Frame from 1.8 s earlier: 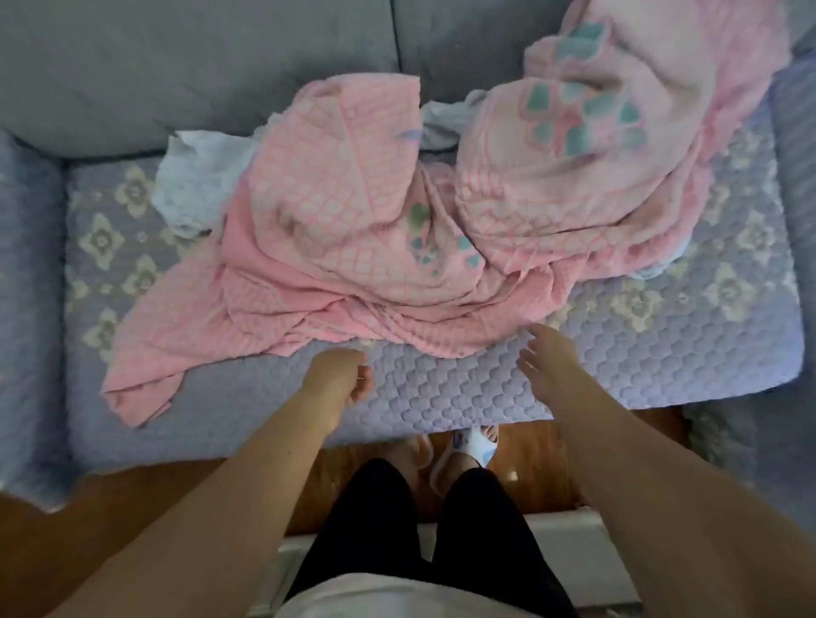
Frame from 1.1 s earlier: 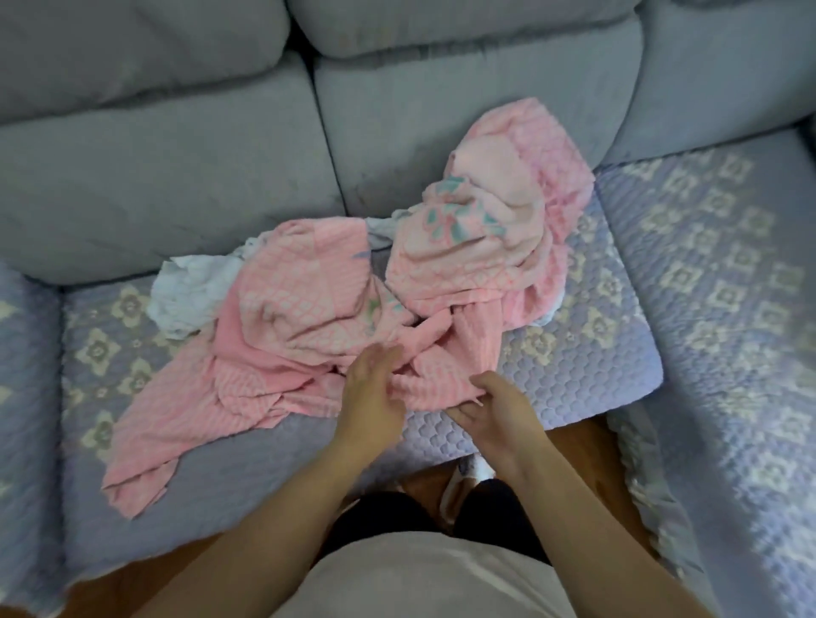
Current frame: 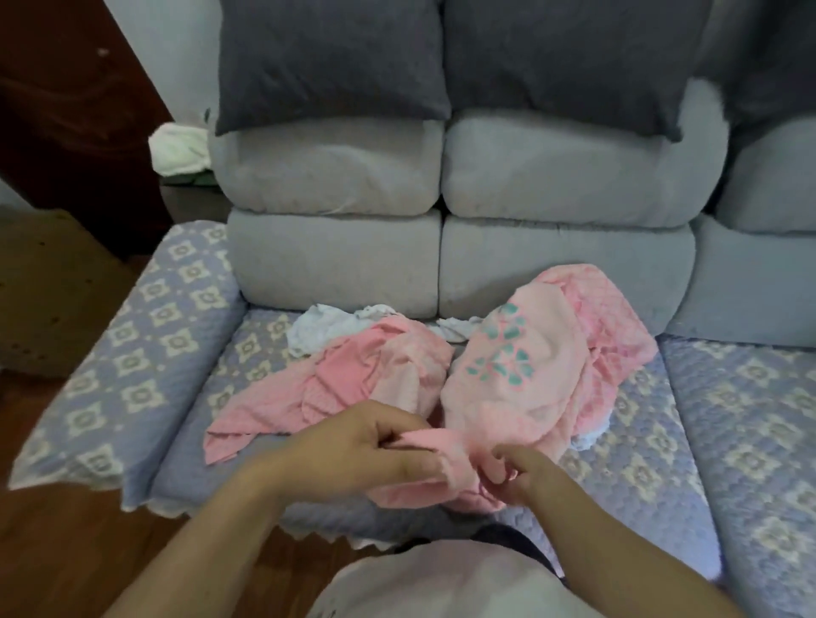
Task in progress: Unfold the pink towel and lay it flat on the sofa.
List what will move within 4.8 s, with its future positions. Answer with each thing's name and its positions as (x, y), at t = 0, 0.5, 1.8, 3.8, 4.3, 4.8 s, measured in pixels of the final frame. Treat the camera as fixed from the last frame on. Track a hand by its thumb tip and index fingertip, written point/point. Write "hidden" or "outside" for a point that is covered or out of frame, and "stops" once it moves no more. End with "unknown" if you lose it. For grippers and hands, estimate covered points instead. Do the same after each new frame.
pink floral towel: (472, 389) (452, 411) (637, 436) outside outside (791, 506)
left hand: (447, 462)/(450, 473) (339, 317)/(333, 336) outside outside (811, 421)/(778, 400) (730, 354)/(718, 336)
right hand: (487, 461)/(486, 460) outside (661, 518)/(640, 488) unknown

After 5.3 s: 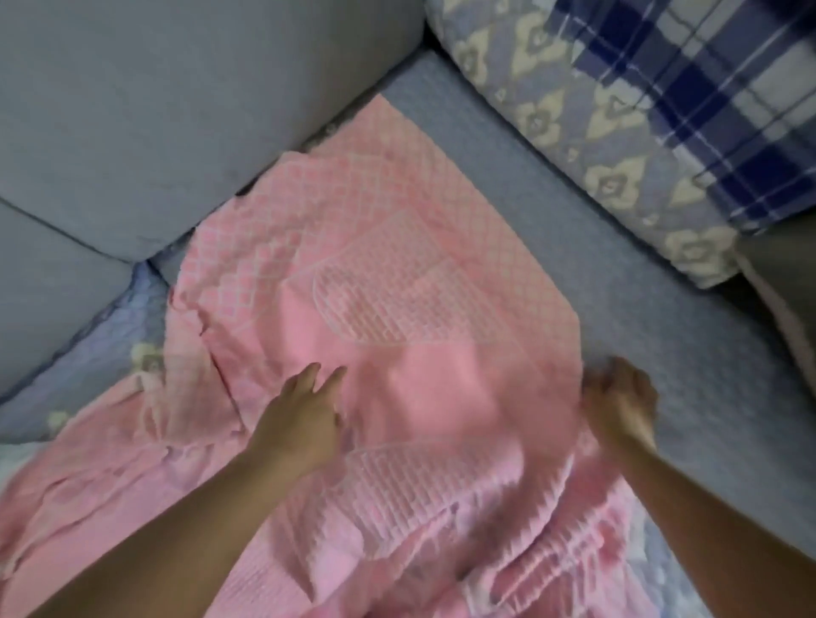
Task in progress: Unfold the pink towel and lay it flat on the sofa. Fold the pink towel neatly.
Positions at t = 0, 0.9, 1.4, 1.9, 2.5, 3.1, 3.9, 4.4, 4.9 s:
pink floral towel: (370, 446) (410, 508) (522, 531) (610, 552) (593, 533) (485, 582) outside outside outside
left hand: (341, 408)/(339, 361) (442, 551)/(471, 495) (602, 414)/(632, 383) (656, 328)/(642, 313) (606, 611)/(622, 551) outside outside outside outside
right hand: (600, 375)/(609, 379) outside (778, 611)/(775, 607) outside outside outside outside outside outside

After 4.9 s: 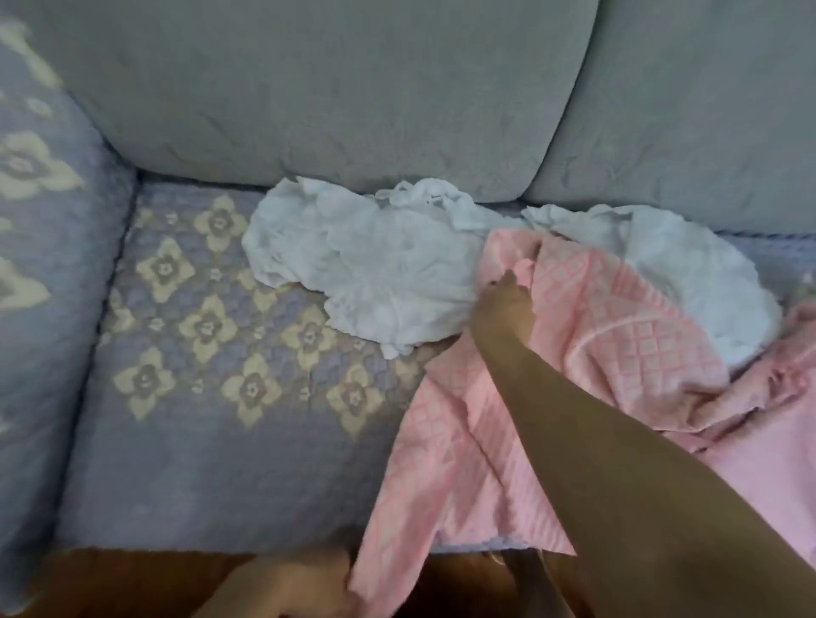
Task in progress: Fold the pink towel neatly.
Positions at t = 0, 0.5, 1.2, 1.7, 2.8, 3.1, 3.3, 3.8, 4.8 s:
pink floral towel: (625, 382) (766, 499) outside outside (690, 615) outside outside outside outside
left hand: (362, 592)/(346, 585) (593, 385)/(602, 439) unknown
right hand: (491, 297)/(509, 277) (591, 488)/(598, 460) outside unknown

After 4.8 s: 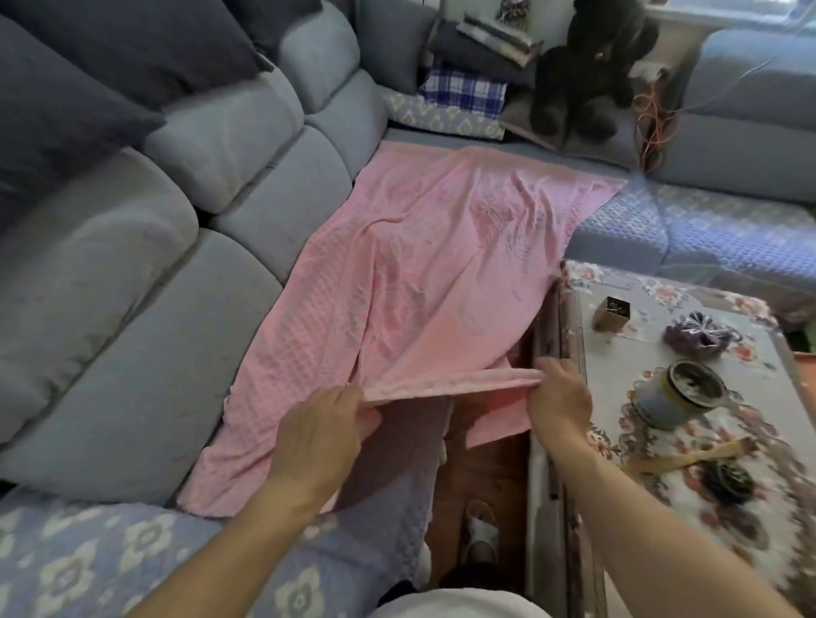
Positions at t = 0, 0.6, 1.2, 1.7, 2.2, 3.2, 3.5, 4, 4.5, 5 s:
pink floral towel: (414, 287) (439, 300) (509, 212) (481, 182) (495, 147) (517, 165) (515, 162) (508, 109) (473, 67) (478, 102)
left hand: (357, 413)/(353, 418) (316, 452)/(323, 449) (547, 254)/(560, 261) (455, 139)/(470, 135) (478, 91)/(474, 97) (535, 177)/(532, 179) (535, 179)/(539, 177) (519, 127)/(516, 126) (521, 68)/(516, 64) (449, 65)/(452, 57)
right hand: (544, 386)/(535, 372) (620, 403)/(606, 395) (535, 251)/(543, 260) (563, 237)/(573, 233) (561, 156)/(562, 162) (600, 180)/(599, 184) (599, 172)/(600, 171) (550, 90)/(545, 92) (441, 46)/(436, 60) (438, 52)/(428, 63)

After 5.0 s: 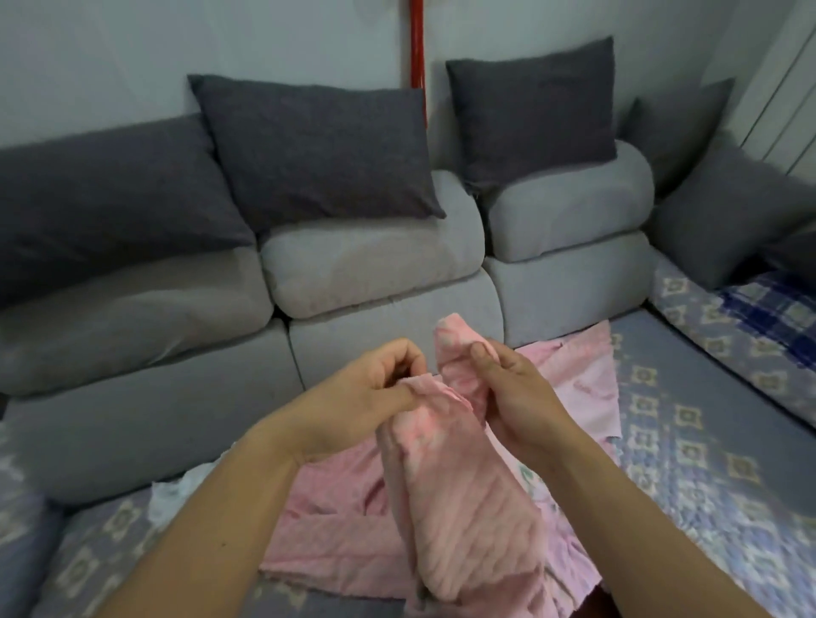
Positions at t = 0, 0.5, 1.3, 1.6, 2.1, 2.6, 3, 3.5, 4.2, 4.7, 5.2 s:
pink floral towel: (440, 491) (456, 477) (450, 486) (446, 489) (477, 427) (553, 271) (531, 280) (485, 286) (477, 302) (524, 241) (396, 441)
left hand: (428, 389)/(422, 384) (451, 363)/(445, 367) (443, 377)/(448, 352) (434, 371)/(449, 366) (439, 136)/(453, 126) outside outside outside outside outside (215, 256)/(219, 246)
right hand: (466, 343)/(444, 346) (465, 374)/(444, 366) (460, 391)/(435, 361) (450, 384)/(437, 371) (571, 340)/(585, 313) (673, 203)/(608, 244) (615, 246)/(644, 297) (572, 282)/(564, 307) (602, 311)/(594, 346) (791, 54)/(775, 43) (518, 410)/(513, 408)

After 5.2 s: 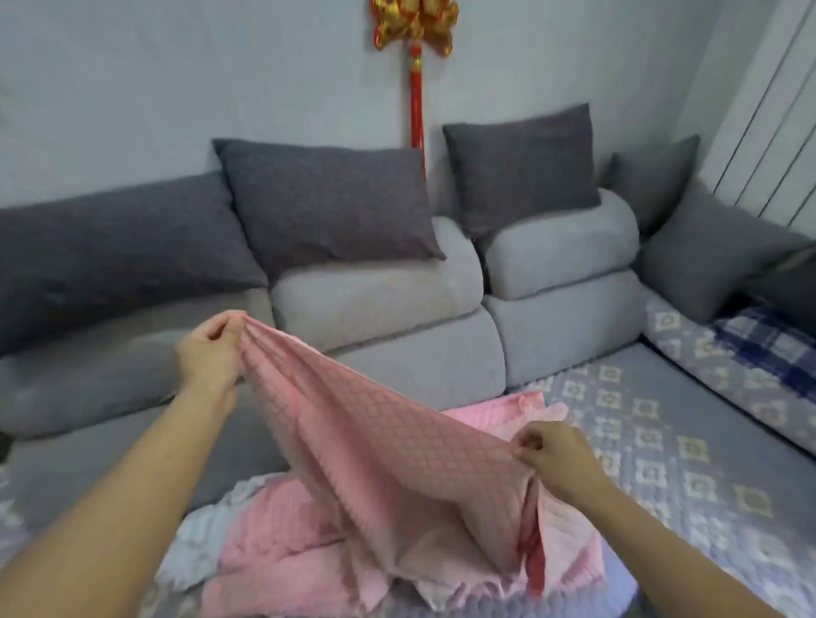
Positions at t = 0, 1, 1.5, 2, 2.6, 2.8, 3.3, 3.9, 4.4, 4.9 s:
pink floral towel: (408, 497) (414, 546) (406, 542) (402, 537) (406, 532) (417, 544) (446, 544) (439, 515) (425, 535) (420, 560)
left hand: (240, 322)/(244, 314) outside outside outside (269, 530)/(295, 517) (424, 505)/(415, 478) (476, 449)/(452, 470) (434, 373)/(425, 382) (340, 563)/(310, 567) (295, 601)/outside
right hand: (523, 463)/(518, 460) outside (536, 609)/(532, 611) (543, 529)/(533, 522) (494, 534)/(498, 537) (446, 516)/(448, 534) (493, 524)/(487, 516) (642, 560)/(623, 554) (676, 576)/(668, 563) outside/(613, 607)

